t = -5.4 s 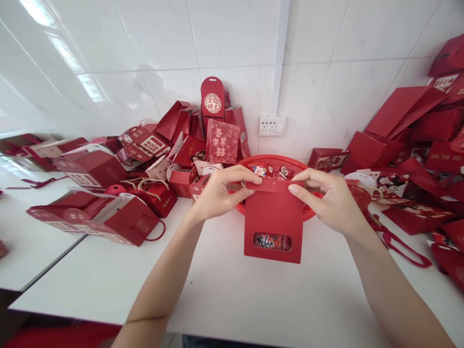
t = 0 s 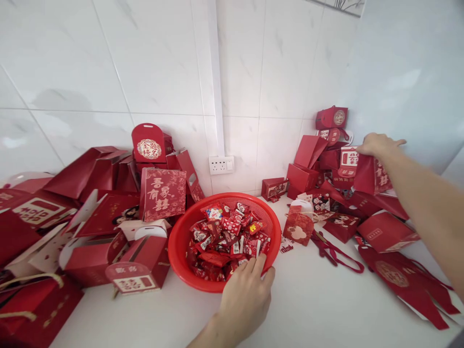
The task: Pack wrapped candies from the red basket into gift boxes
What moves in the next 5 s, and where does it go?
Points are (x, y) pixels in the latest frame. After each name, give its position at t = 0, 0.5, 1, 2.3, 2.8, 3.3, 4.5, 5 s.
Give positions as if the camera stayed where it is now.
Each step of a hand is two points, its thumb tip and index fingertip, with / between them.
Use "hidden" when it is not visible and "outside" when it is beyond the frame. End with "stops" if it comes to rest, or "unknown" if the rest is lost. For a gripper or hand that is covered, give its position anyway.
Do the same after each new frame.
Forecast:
red double-happiness gift box with cord handles: hidden hidden (336, 163) (326, 198) (274, 246) outside outside outside
left hand: (260, 284)/(268, 277) (260, 282)/(267, 277) (260, 283)/(266, 278) (298, 323)/(314, 317) (235, 268)/(245, 254) outside outside (192, 340)/(200, 319)

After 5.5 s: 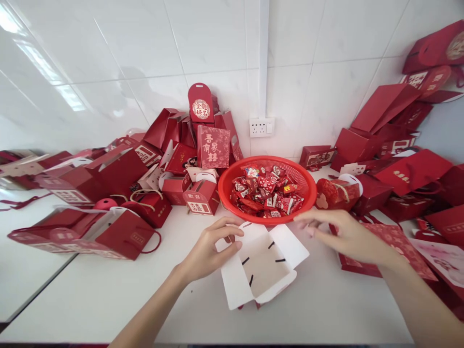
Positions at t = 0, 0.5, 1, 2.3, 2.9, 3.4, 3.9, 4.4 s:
red candy packet with white edges: hidden hidden (283, 183) (302, 171) stops
left hand: (238, 241)/(245, 239) (259, 207)/(263, 210) (270, 200)/(272, 193) (274, 182)/(276, 184) (283, 193)/(283, 186) (265, 161)/(269, 162) (282, 197)/(290, 193) (281, 201)/(286, 193)
right hand: (307, 228)/(292, 222) (282, 209)/(276, 201) (289, 185)/(282, 180) (299, 160)/(303, 162) (304, 158)/(304, 161) (301, 159)/(303, 159) stops

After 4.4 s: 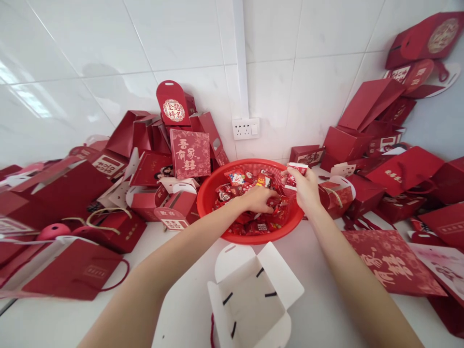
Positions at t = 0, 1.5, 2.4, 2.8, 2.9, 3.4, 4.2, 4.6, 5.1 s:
red candy packet with white edges: (293, 177) (292, 177) (287, 179) (281, 182) (281, 182) (287, 179) stops
left hand: (270, 210)/(276, 200) (247, 216)/(263, 211) (250, 197)/(258, 195) (259, 204)/(265, 204) (266, 211)/(268, 211) (269, 205)/(266, 206) (275, 194)/(269, 192) (234, 220)/(239, 223) (240, 205)/(253, 201)
right hand: (286, 167)/(290, 167) (284, 165)/(288, 167) (278, 172)/(281, 171) (270, 178)/(272, 178) (270, 178)/(272, 178) (277, 172)/(280, 170) stops

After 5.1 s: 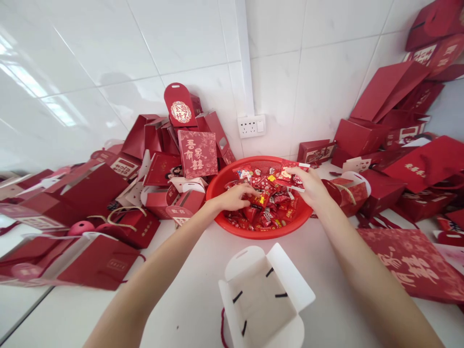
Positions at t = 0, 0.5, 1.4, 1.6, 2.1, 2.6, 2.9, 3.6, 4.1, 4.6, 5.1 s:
red candy with gold ends: hidden hidden hidden hidden hidden hidden hidden hidden hidden (255, 195) (249, 303)
left hand: (248, 203)/(260, 199) (244, 208)/(256, 207) (253, 213)/(259, 203) (255, 216)/(260, 199) (254, 216)/(254, 214) (255, 194)/(261, 189) (261, 189)/(264, 178) (253, 203)/(261, 202) (251, 205)/(263, 199) (255, 190)/(257, 188) (258, 274)/(267, 261)
right hand: (284, 170)/(286, 167) (282, 173)/(284, 170) (281, 172)/(282, 170) (280, 173)/(282, 170) (280, 173)/(282, 173) (277, 173)/(280, 173) (270, 191)/(271, 180) (274, 180)/(279, 173) (274, 182)/(277, 172) (275, 178)/(279, 169) (274, 184)/(278, 173)

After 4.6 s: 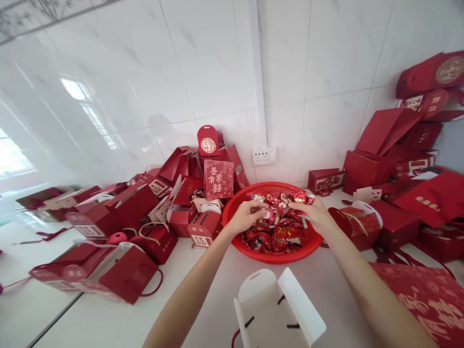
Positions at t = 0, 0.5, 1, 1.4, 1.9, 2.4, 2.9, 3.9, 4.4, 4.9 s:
red double-happiness gift box with cord handles: (274, 314) (274, 314) (274, 314) (274, 314) (274, 314) (274, 314) (274, 314) (274, 314) (274, 314) (263, 308)
red candy packet with white edges: (302, 203) (298, 206) (297, 205) (271, 252) (264, 262) (259, 247) (270, 243) (255, 271) (240, 318) (240, 318)
red candy with gold ends: (267, 217) (262, 309) (256, 334) (256, 334) (256, 334) (256, 334) hidden hidden hidden hidden
dark red printed candy packet: hidden hidden hidden (260, 275) (234, 321) (234, 321) (234, 321) (234, 321) hidden hidden
shiny red and gold candy: hidden hidden hidden hidden hidden (253, 253) (257, 307) (250, 316) (250, 316) hidden
left hand: (266, 211)/(268, 210) (269, 289)/(278, 279) (262, 265)/(264, 265) (247, 267)/(247, 274) (243, 258)/(250, 265) (252, 242)/(253, 240) (254, 281)/(257, 290) (253, 268)/(251, 266) (237, 282)/(238, 277) (237, 288)/(233, 290)
right hand: (285, 202)/(288, 193) (284, 207)/(288, 198) (281, 209)/(286, 198) (260, 261)/(256, 243) (254, 277)/(254, 267) (248, 236)/(252, 245) (263, 218)/(271, 224) (253, 258)/(261, 256) (259, 281)/(252, 289) (262, 306)/(265, 328)

